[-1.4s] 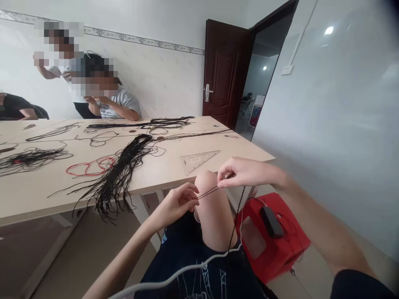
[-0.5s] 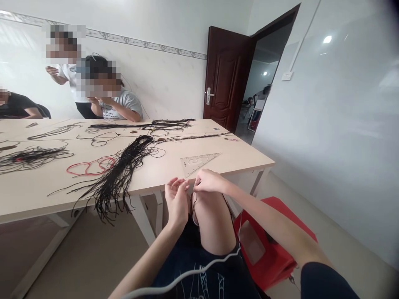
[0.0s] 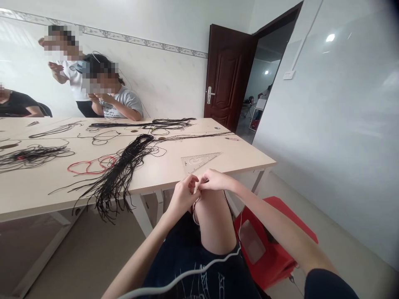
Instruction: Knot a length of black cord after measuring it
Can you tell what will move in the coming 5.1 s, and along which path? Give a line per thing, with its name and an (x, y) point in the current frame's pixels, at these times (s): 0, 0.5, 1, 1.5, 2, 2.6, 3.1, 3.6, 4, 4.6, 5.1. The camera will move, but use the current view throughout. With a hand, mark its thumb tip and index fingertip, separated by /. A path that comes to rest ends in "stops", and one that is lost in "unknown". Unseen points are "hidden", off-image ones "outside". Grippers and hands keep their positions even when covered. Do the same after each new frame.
length of black cord: (196, 193) (199, 192) (195, 193) (202, 186) (219, 190) (229, 191) (230, 191) (233, 199) (233, 206) (233, 215) (233, 213)
left hand: (199, 190)/(199, 184) (189, 197)/(188, 195) unknown
right hand: (198, 188)/(203, 192) (204, 188)/(205, 195) (193, 186)/(198, 188) (202, 187)/(208, 192) (226, 186)/(229, 194) (243, 187)/(247, 196) (246, 188)/(249, 196) (246, 193)/(250, 202) (247, 199)/(252, 208) (247, 205)/(254, 214) (246, 203)/(251, 211)

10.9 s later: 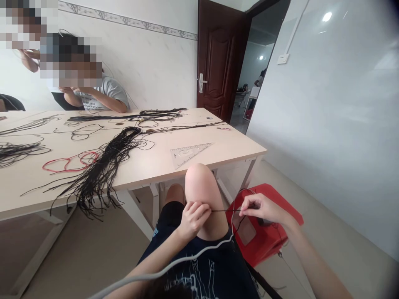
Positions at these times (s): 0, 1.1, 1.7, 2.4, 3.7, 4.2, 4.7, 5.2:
length of black cord: (226, 210) (191, 165) (172, 139) (168, 150) (163, 153) stops
left hand: (210, 213)/(209, 210) (174, 168)/(169, 171) (163, 139)/(159, 142) (158, 150)/(155, 152) (160, 153)/(157, 155) (160, 154)/(157, 154) (159, 155)/(157, 155) (163, 150)/(160, 151)
right hand: (242, 213)/(245, 215) (211, 165)/(209, 165) (183, 138)/(182, 138) (176, 147)/(177, 149) (176, 150)/(169, 152) stops

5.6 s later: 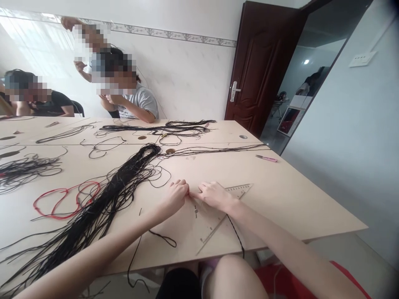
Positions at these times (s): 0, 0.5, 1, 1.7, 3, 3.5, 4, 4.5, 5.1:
length of black cord: (189, 194) (206, 196) hidden hidden hidden hidden hidden hidden hidden
left hand: (191, 195)/(190, 190) (182, 193)/(193, 196) unknown
right hand: (199, 195)/(190, 194) (221, 199)/(204, 187) unknown

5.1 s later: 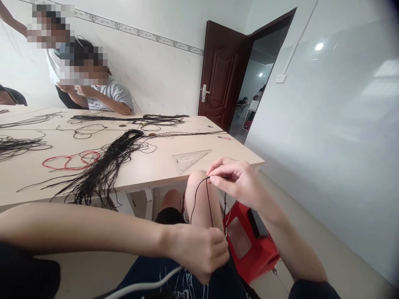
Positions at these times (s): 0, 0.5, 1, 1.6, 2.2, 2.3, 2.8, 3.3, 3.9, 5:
length of black cord: (206, 184) (198, 195) (199, 190) (212, 225) (200, 197) (200, 197) (199, 197) (202, 195) (212, 191) (214, 198)
left hand: (221, 272)/(214, 257) (196, 179)/(190, 183) (215, 249)/(226, 251) (218, 211)/(224, 217) (205, 185)/(207, 185) (204, 185)/(205, 184) (205, 185)/(205, 185) (184, 171)/(185, 175) (159, 206)/(159, 204) (189, 214)/(206, 206)
right hand: (211, 180)/(206, 187) (206, 191)/(203, 196) (208, 186)/(203, 191) (206, 188)/(202, 194) (205, 192)/(197, 194) (205, 191)/(197, 196) (204, 192)/(200, 199) (218, 193)/(216, 202) (228, 187)/(227, 196) (224, 194)/(224, 204)

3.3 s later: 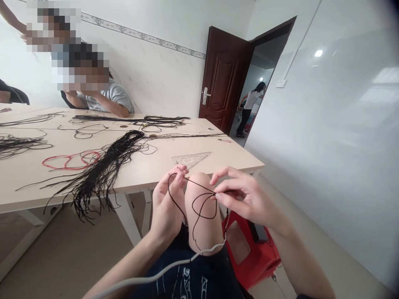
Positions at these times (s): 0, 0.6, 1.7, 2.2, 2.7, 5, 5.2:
length of black cord: (202, 198) (212, 194) (214, 200) (214, 201) (210, 198) (196, 193) (200, 191)
left hand: (185, 174)/(186, 177) (159, 207)/(159, 206) (189, 216)/(206, 209) (213, 187)/(216, 188) (214, 185)/(209, 184) unknown
right hand: (218, 196)/(215, 205) (228, 190)/(227, 199) (224, 197)/(224, 207) (228, 196)/(223, 206) (218, 197)/(212, 202) (210, 186)/(204, 192) (208, 187)/(205, 193)

